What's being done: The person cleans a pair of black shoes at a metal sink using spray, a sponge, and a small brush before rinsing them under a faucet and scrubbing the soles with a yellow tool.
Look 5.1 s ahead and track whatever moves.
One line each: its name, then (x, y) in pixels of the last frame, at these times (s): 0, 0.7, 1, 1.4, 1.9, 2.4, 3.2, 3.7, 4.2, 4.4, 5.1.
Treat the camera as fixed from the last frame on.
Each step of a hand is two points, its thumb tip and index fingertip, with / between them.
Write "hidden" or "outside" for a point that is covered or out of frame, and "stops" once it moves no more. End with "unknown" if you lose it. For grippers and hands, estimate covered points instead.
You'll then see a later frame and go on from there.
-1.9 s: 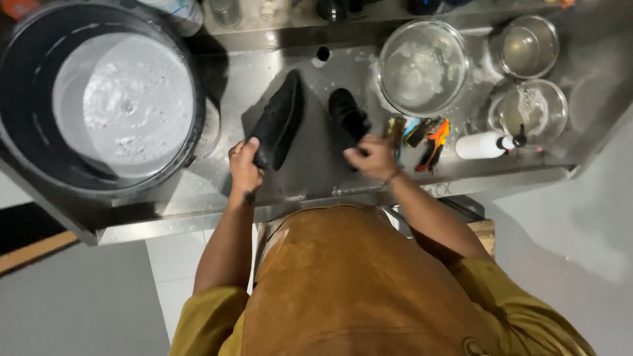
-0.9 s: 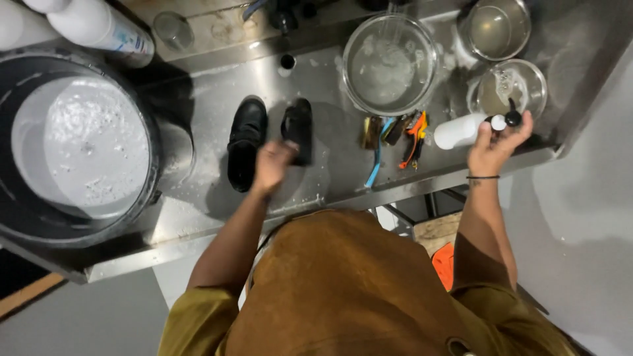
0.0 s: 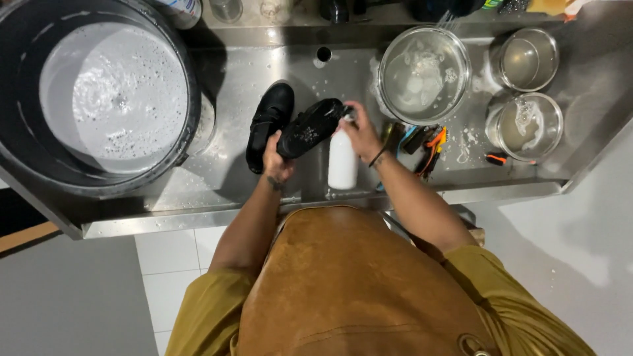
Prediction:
black strap shoe: (311, 128) (315, 122) (319, 119) (305, 115) (317, 111) (304, 112) (307, 113) (320, 98) (322, 95) (306, 94) (307, 115)
white spray bottle: (343, 155) (479, 150) (475, 146) stops
yellow scrub brush: (392, 135) (392, 135) (392, 135) (391, 139) (398, 71) (319, 82) (327, 97) (300, 104) (296, 116) (308, 89) (333, 95)
left hand: (280, 124)/(286, 137) (290, 141)/(268, 120) (310, 149)/(283, 123) (292, 143)/(272, 120) (305, 151)/(290, 113) (295, 149)/(279, 120) (301, 150)/(284, 124) (307, 141)/(292, 105) (298, 128)/(290, 101) (290, 100)/(282, 88) (288, 157)/(278, 123)
right hand: (340, 121)/(345, 103) (499, 144)/(532, 137) (495, 141)/(528, 131) (390, 154)/(391, 133) (390, 71)/(403, 63) (314, 83)/(325, 79) (316, 102)/(325, 93) (286, 114)/(293, 103) (283, 132)/(285, 111) (303, 90)/(314, 75) (329, 94)/(337, 91)

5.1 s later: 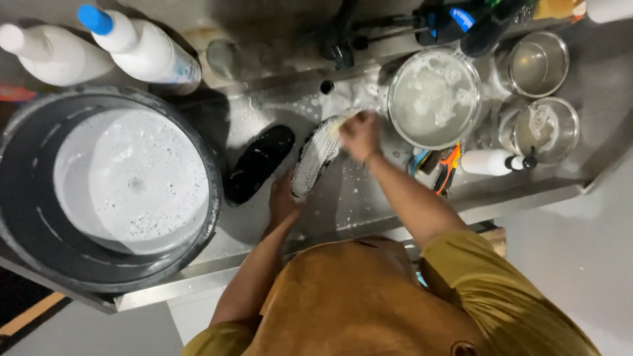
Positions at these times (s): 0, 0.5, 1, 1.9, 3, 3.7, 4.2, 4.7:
black strap shoe: (318, 155) (310, 159) (313, 153) (311, 152) (320, 168) (305, 173) (302, 173) (305, 167)
yellow scrub brush: (342, 129) (313, 147) (324, 141) (345, 145) (341, 184) (324, 158) (333, 141) (362, 129)
left hand: (305, 200)/(291, 168) (300, 202)/(296, 175) (299, 178)/(293, 157) (297, 193)/(287, 165) (329, 193)/(311, 166) (299, 205)/(294, 182) (289, 208)/(286, 190) (282, 206)/(279, 186)
right hand: (340, 133)/(347, 128) (312, 157)/(315, 145) (322, 149)/(328, 141) (333, 159)/(335, 138) (320, 180)/(327, 163) (320, 157)/(327, 148) (323, 150)/(329, 136) (342, 138)/(352, 123)

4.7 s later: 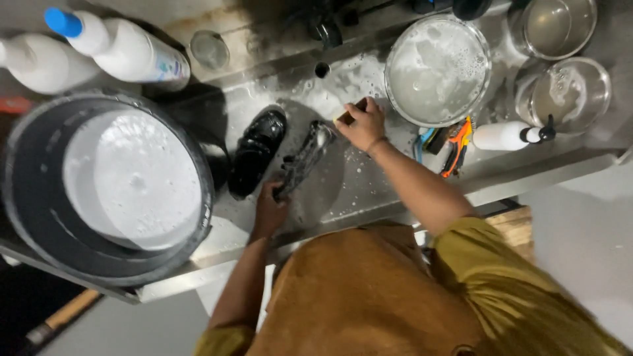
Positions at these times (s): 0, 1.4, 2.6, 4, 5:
black strap shoe: (304, 160) (302, 164) (332, 173) (336, 175) (325, 165)
white spray bottle: (504, 135) (504, 135) (515, 137) (375, 179) (485, 136)
yellow scrub brush: (348, 116) (325, 172) (405, 178) stops
left hand: (285, 202)/(280, 182) (317, 183)/(295, 157) (331, 187)/(296, 166) (328, 210)/(313, 191) (296, 178)/(308, 181)
right hand: (338, 127)/(346, 110) (330, 174)/(333, 151) (544, 135)/(580, 122) (369, 163)/(369, 141) (500, 154)/(537, 139)

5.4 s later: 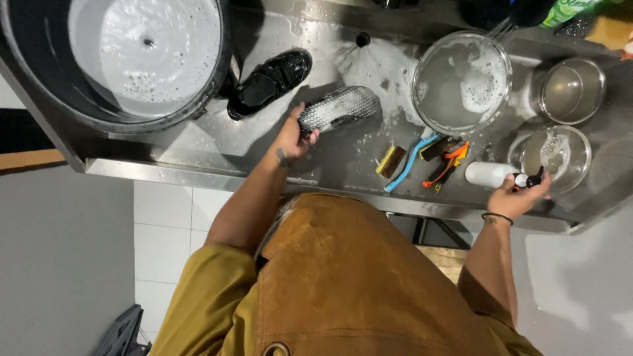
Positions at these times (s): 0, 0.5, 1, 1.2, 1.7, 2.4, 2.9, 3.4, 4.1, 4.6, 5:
black strap shoe: (338, 109) (345, 111) (357, 92) (344, 101) (324, 107) (333, 98) (336, 110) (330, 127) (319, 99) (336, 105) (325, 95)
yellow scrub brush: (391, 161) (387, 162) (416, 84) (367, 88) (360, 76) (343, 104) (352, 94) (421, 94) (353, 105) (436, 79) (332, 104)
left hand: (305, 102)/(312, 117) (337, 121)/(320, 93) (343, 78)/(340, 100) (329, 102)/(320, 115) (304, 120)/(296, 131) (329, 108)/(323, 109) (325, 122)/(323, 121) (345, 109)/(344, 121) (328, 130)/(332, 124) (345, 79)/(340, 107) (333, 73)/(334, 101)
right hand: (516, 178)/(548, 169) (379, 179)/(384, 153) (409, 86)/(419, 73) (357, 91)/(365, 74) (344, 95)/(354, 79) (342, 113)/(342, 94) (348, 113)/(349, 91) (405, 109)/(420, 93) (350, 124)/(368, 107) (415, 95)/(432, 77) (330, 106)/(343, 81)

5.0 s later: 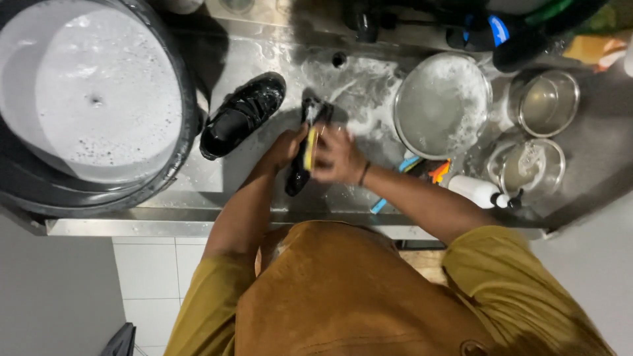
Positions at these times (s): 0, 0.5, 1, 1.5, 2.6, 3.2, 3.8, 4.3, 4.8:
black strap shoe: (305, 144) (308, 153) (331, 130) (332, 135) (314, 135) (339, 125) (356, 134) (334, 140) (335, 145)
white spray bottle: (478, 192) (478, 192) (478, 192) (478, 192) (478, 192) (360, 209) (364, 211) (485, 197) (485, 196)
yellow scrub brush: (313, 148) (315, 148) (412, 116) (388, 122) (382, 191) stops
blue long-handled brush: (393, 186) (393, 186) (393, 186) (393, 186) (393, 186) (393, 186) (393, 186) (393, 186) (426, 189)
left hand: (311, 125)/(315, 146) (308, 125)/(314, 147) (357, 133)/(347, 112) (341, 156)/(348, 145) (322, 159)/(295, 157) (331, 157)/(324, 144) (345, 160)/(339, 151) (336, 162)/(324, 157) (368, 185)/(364, 184)
right hand: (311, 150)/(322, 123) (315, 158)/(319, 130) (405, 128)/(420, 109) (375, 137)/(386, 117) (499, 200)/(549, 209) (378, 197)/(393, 178) (383, 203)/(397, 179) (501, 202)/(539, 202) (403, 207)/(413, 188)

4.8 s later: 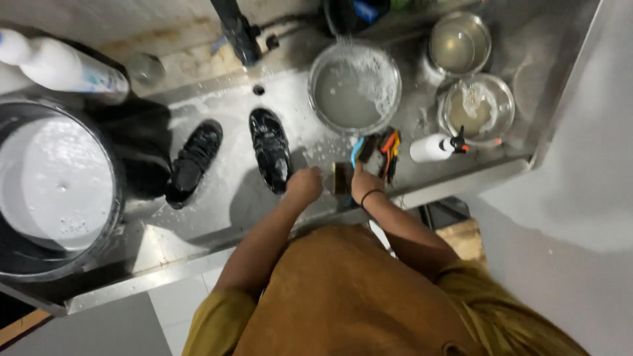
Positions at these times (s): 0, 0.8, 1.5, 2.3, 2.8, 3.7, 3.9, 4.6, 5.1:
black strap shoe: (270, 149) (287, 156) (269, 151) (262, 153) (263, 158) (248, 159) (243, 159) (251, 158) (281, 163)
blue long-handled brush: (356, 155) (329, 106) (267, 144) (254, 147) (260, 128) (237, 140) (235, 139) (244, 164) (261, 164)
left hand: (316, 174)/(312, 175) (255, 172)/(245, 145) (254, 166)/(248, 134) (237, 170)/(239, 139) (234, 169)/(239, 138) (228, 153)/(231, 151) (263, 170)/(253, 156) (246, 164)/(234, 154) (260, 168)/(264, 160)
right hand: (353, 183)/(358, 163) (354, 126)/(351, 115) (295, 162)/(298, 159) (284, 163)/(290, 163) (302, 144)/(300, 139) (259, 158)/(269, 144) (271, 153)/(272, 143) (271, 169)/(271, 169) (297, 174)/(296, 174)

